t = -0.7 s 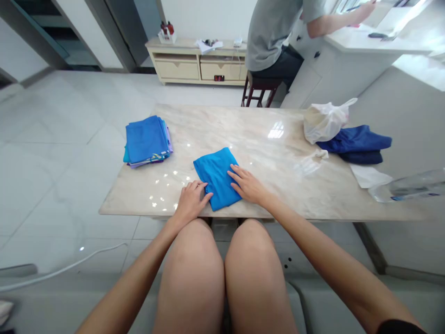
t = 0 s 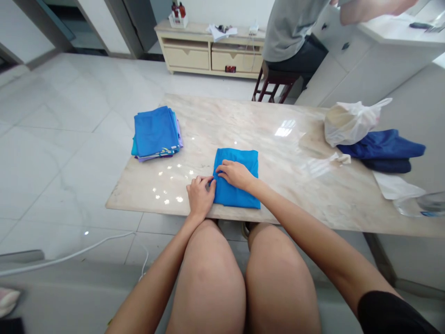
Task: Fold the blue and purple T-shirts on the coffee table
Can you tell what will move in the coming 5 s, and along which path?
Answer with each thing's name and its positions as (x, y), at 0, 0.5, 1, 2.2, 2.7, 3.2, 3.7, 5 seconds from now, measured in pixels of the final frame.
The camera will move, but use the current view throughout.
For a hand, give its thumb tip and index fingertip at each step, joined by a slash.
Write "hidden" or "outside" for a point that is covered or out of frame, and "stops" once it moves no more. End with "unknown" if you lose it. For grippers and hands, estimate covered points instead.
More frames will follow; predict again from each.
plain bright blue T-shirt: (236, 176) (236, 178) (235, 175) (320, 162) stops
left hand: (214, 181)/(214, 179) (215, 179)/(212, 182) (204, 180)/(206, 176) (217, 179)/(209, 167) stops
right hand: (219, 174)/(217, 172) (222, 168)/(218, 164) (214, 179)/(215, 164) (301, 164)/(299, 151) (295, 166)/(299, 156) (266, 191)/(270, 176) (269, 188)/(270, 176) (271, 188)/(270, 177)

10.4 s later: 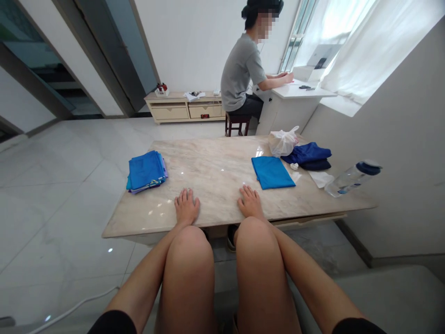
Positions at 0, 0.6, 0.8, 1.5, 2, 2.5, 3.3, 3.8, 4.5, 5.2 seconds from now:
royal blue T-shirt with white print: (146, 170) (146, 170) (146, 170) (147, 168) (150, 167) (148, 168) (208, 174) (217, 175) (221, 179) (221, 179)
left hand: (196, 199)/(191, 191) (196, 199)/(191, 191) (196, 201)/(192, 192) (141, 180)/(139, 183) (144, 183)/(141, 182) (140, 181)/(142, 180) (194, 159)/(194, 160) (216, 170)/(213, 169) (217, 169)/(216, 173) (218, 170)/(217, 174)
right hand: (241, 199)/(239, 189) (241, 199)/(240, 190) (241, 199)/(240, 190) (240, 200)/(239, 191) (240, 199)/(239, 190) (240, 200)/(239, 190) (207, 166)/(208, 166) (215, 156)/(214, 161) (219, 159)/(218, 163) (219, 161)/(218, 165)

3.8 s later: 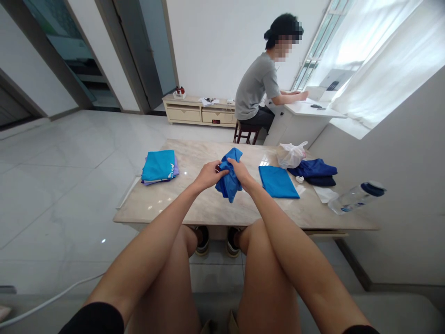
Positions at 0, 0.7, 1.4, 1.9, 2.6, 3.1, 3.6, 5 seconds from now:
royal blue T-shirt with white print: (229, 176) (232, 180) (233, 181) (232, 181) (232, 183) (214, 182) (212, 188) (224, 178)
left hand: (229, 172)/(226, 170) (230, 171)/(228, 174) (231, 172)/(229, 175) (230, 171)/(228, 176) (228, 169)/(227, 177) (205, 154)/(207, 163) (207, 150)/(208, 161) (194, 148)/(197, 154)
right hand: (229, 158)/(227, 163) (232, 162)/(230, 166) (232, 163)/(230, 167) (232, 166)/(231, 169) (231, 167)/(230, 168) (223, 168)/(223, 170) (225, 184)/(222, 182) (252, 156)/(251, 161)

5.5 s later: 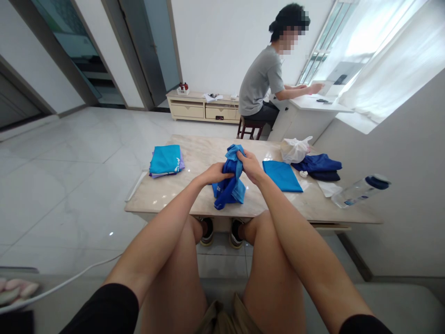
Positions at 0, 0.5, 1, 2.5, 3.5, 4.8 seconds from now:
royal blue T-shirt with white print: (230, 179) (231, 177) (236, 176) (227, 180) (219, 169) (223, 196)
left hand: (234, 176)/(231, 173) (226, 152)/(224, 161) (240, 166)/(235, 177) (212, 157)/(211, 160) unknown

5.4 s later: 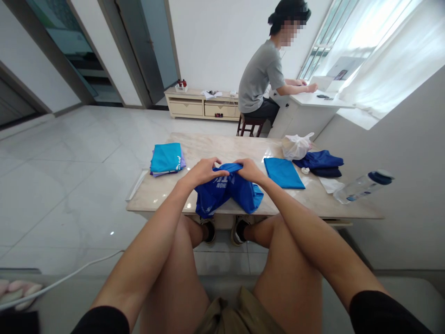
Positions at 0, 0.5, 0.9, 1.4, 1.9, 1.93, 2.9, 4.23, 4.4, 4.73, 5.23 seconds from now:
royal blue T-shirt with white print: (228, 186) (237, 179) (239, 166) (229, 176) (233, 180) (233, 179) (236, 173) (234, 176) (232, 176) (226, 189) (236, 191)
left hand: (229, 173)/(222, 169) (211, 171)/(211, 170) (207, 145)/(205, 147) (220, 146)/(215, 151) (244, 156)/(237, 147) (244, 154)/(236, 145) (215, 142)/(215, 144) (233, 160)/(228, 153) (226, 153)/(223, 152) (213, 149)/(209, 154) (252, 182)/(251, 168)
right hand: (236, 172)/(231, 172) (268, 162)/(261, 155) (281, 164)/(280, 162) (259, 173)/(260, 157) (235, 160)/(237, 163) (238, 155)/(240, 160) (263, 165)/(269, 165) (276, 154)/(270, 145) (266, 157)/(261, 149) (250, 172)/(252, 170) (252, 165)/(246, 163)

